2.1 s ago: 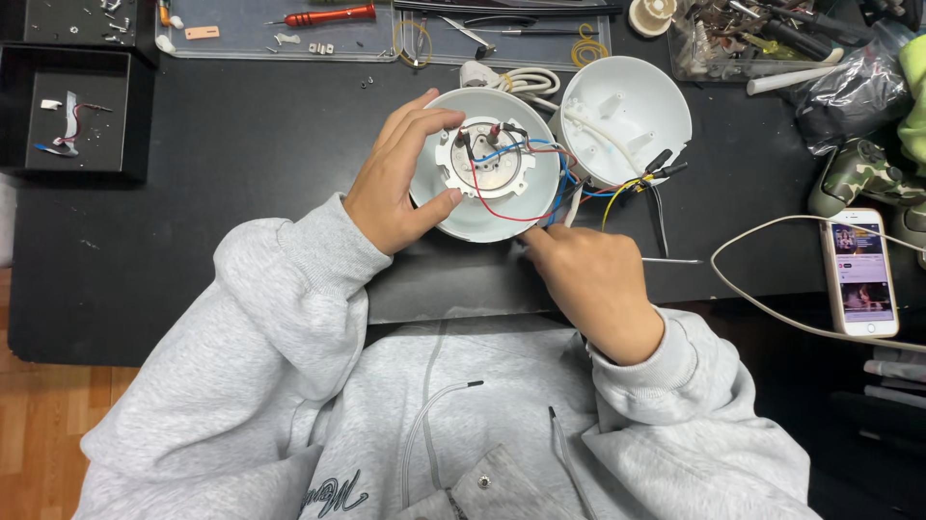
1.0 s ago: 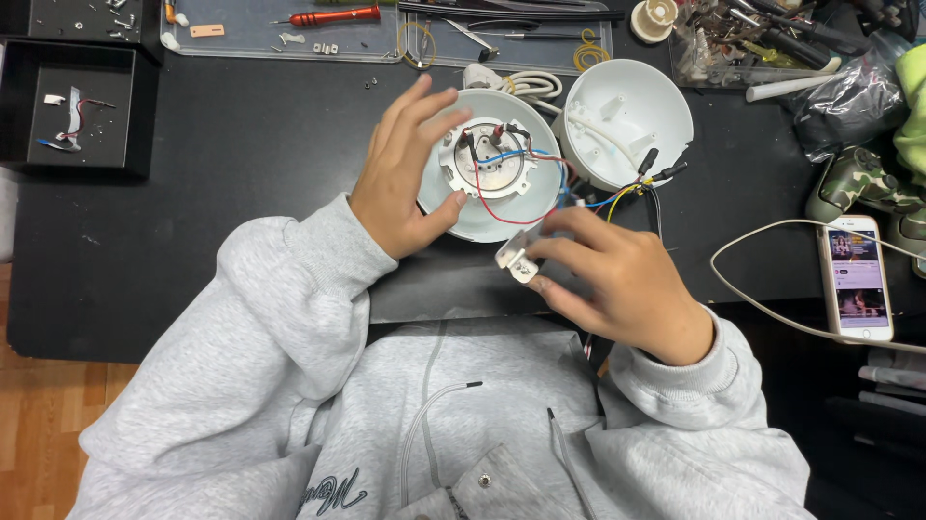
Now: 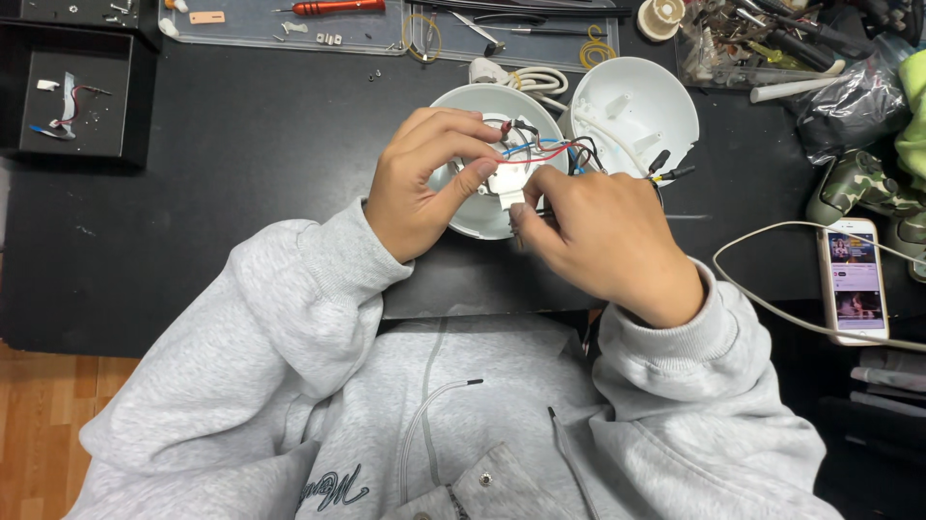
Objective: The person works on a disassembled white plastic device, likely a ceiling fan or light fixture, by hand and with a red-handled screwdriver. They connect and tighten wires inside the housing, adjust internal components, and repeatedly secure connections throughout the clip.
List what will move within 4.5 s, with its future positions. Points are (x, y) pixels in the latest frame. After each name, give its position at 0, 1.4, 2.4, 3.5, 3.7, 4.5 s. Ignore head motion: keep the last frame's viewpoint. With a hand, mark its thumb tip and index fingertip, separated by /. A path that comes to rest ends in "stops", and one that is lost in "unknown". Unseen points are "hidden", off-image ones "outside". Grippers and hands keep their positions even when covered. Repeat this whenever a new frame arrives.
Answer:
red-handled screwdriver: (674, 217) (658, 205) stops
right hand: (526, 207)/(538, 206) (517, 189)/(528, 216) (521, 191)/(526, 209) stops

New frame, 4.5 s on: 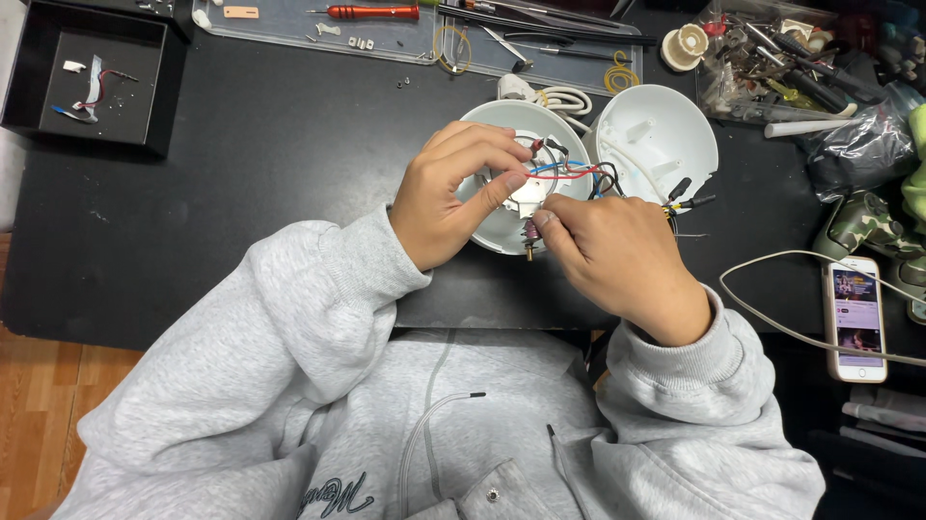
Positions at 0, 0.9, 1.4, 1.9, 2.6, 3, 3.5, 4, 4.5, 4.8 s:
white bowl-shaped housing with metal plate: (521, 176) (519, 176) (519, 176) (520, 176) (520, 167) (524, 151) (522, 140) stops
red-handled screwdriver: (683, 235) (681, 239) (683, 240) (677, 240) (673, 229) (674, 212) stops
bundle of red, blue and black wires: (564, 170) (565, 170) (561, 168) (560, 168) (562, 159) (563, 144) (564, 136) stops
left hand: (523, 174)/(524, 177) (521, 172)/(524, 177) (517, 167)/(522, 175) (518, 167)/(521, 174) (517, 158)/(520, 161) (503, 150)/(518, 160) (503, 177)/(520, 141) (508, 167)/(523, 143) stops
right hand: (547, 216)/(548, 227) (550, 224)/(562, 243) (549, 216)/(568, 241) (544, 211)/(556, 237) (544, 214)/(556, 240) (540, 218)/(556, 238) (533, 233)/(556, 249) stops

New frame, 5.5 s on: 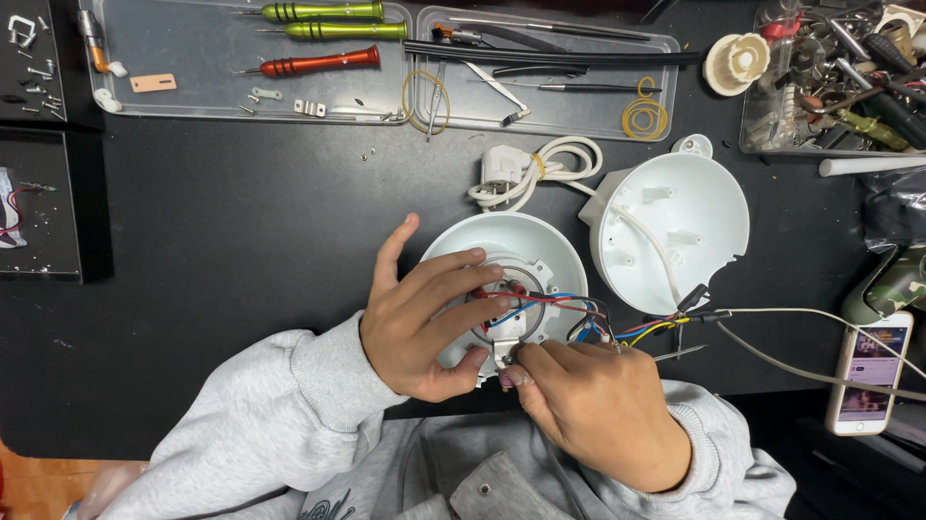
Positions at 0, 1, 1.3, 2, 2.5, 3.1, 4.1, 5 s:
thermostat switch with metal bracket: (506, 350) (507, 331) (507, 308) (510, 293) (566, 328) (574, 317) (560, 316) (560, 316)
red-handled screwdriver: (668, 354) (669, 352) (674, 354) (696, 378) (728, 401) hidden hidden (774, 247)
bundle of red, blue and black wires: (553, 299) (552, 292) (549, 283) (555, 270) (555, 287) stops
left hand: (485, 344)/(506, 304) (483, 349)/(505, 300) (483, 364)/(502, 302) (492, 356)/(509, 302) (485, 373)/(508, 312) (486, 365)/(515, 322) (334, 151)/(338, 151) (314, 151)/(344, 126)
right hand: (513, 373)/(544, 376) (521, 364)/(541, 367) (520, 355)/(539, 362) (532, 366)/(547, 373) (589, 390)/(587, 367) (604, 398)/(586, 384) (646, 181)/(646, 188) (625, 166)/(628, 170)

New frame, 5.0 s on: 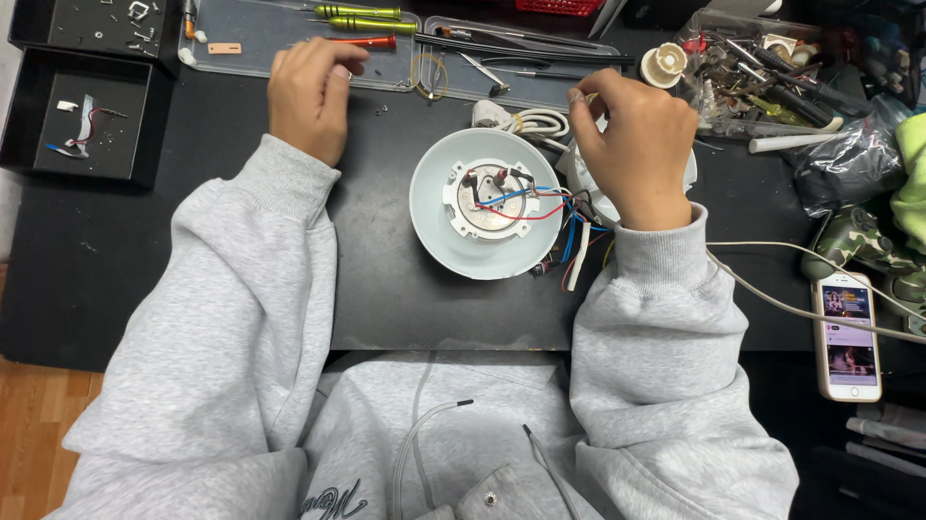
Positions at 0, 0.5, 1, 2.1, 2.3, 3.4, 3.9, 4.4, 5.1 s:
red-handled screwdriver: (703, 143) (694, 146) (695, 150) (668, 152) (669, 152) (684, 163) stops
left hand: (342, 70)/(366, 61) (364, 64)/(385, 62) outside (393, 80)/(388, 79) (394, 82)/(388, 79) (398, 83)/(387, 80) (400, 86)/(389, 74) (408, 78)/(398, 74) (406, 81)/(397, 79)
right hand: (580, 94)/(583, 100) (571, 99)/(575, 105) (573, 96)/(576, 103) (554, 112)/(558, 115) (554, 114)/(559, 115) (560, 144)/(555, 120) (555, 127)/(558, 112) stops

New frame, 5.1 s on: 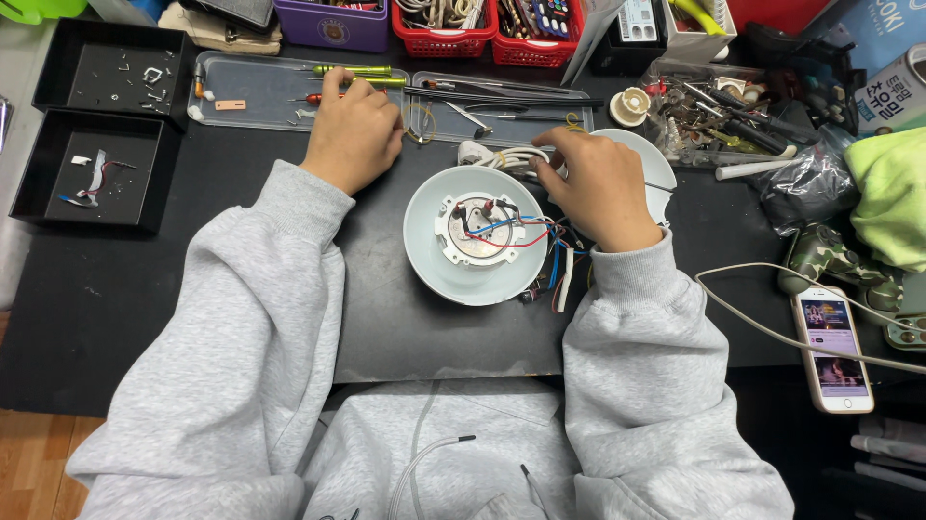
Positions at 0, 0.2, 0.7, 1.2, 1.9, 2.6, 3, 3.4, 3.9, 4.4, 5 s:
red-handled screwdriver: (655, 186) (655, 186) (655, 187) (654, 184) (657, 182) (657, 180) (658, 180) (599, 149) (552, 206) (517, 177) (490, 194)
left hand: (398, 127)/(389, 125) (394, 129)/(391, 132) (388, 128)/(397, 125) (384, 98)/(399, 95) (458, 253)/(460, 257) (456, 254)/(463, 257) (454, 254)/(461, 256) (456, 257)/(460, 258) (462, 267)/(462, 258) stops
right hand: (537, 161)/(538, 148) (537, 161)/(537, 147) (536, 162)/(537, 147) (535, 162)/(538, 149) (545, 158)/(538, 139) (542, 158)/(536, 140) (543, 159)/(536, 138) (604, 147)/(576, 108) (529, 231)/(569, 161) (488, 203)/(518, 163) (466, 220)/(485, 190)

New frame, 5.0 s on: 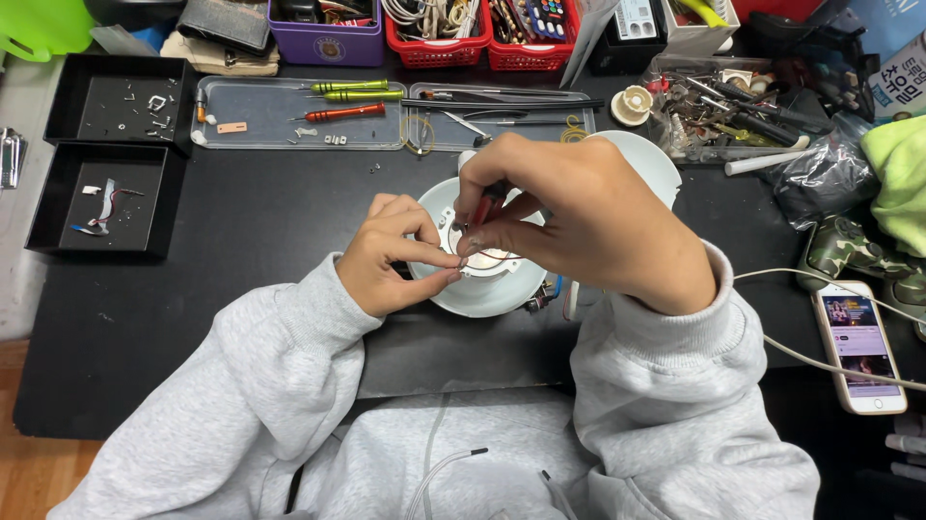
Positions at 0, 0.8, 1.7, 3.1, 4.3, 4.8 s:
red-handled screwdriver: (485, 208) (474, 223) (464, 227) (465, 242) stops
right hand: (462, 235)/(479, 205) (444, 241)/(455, 230) (465, 227)/(414, 194) (453, 245)/(434, 239) (462, 232)/(415, 220) (463, 232)/(411, 217)

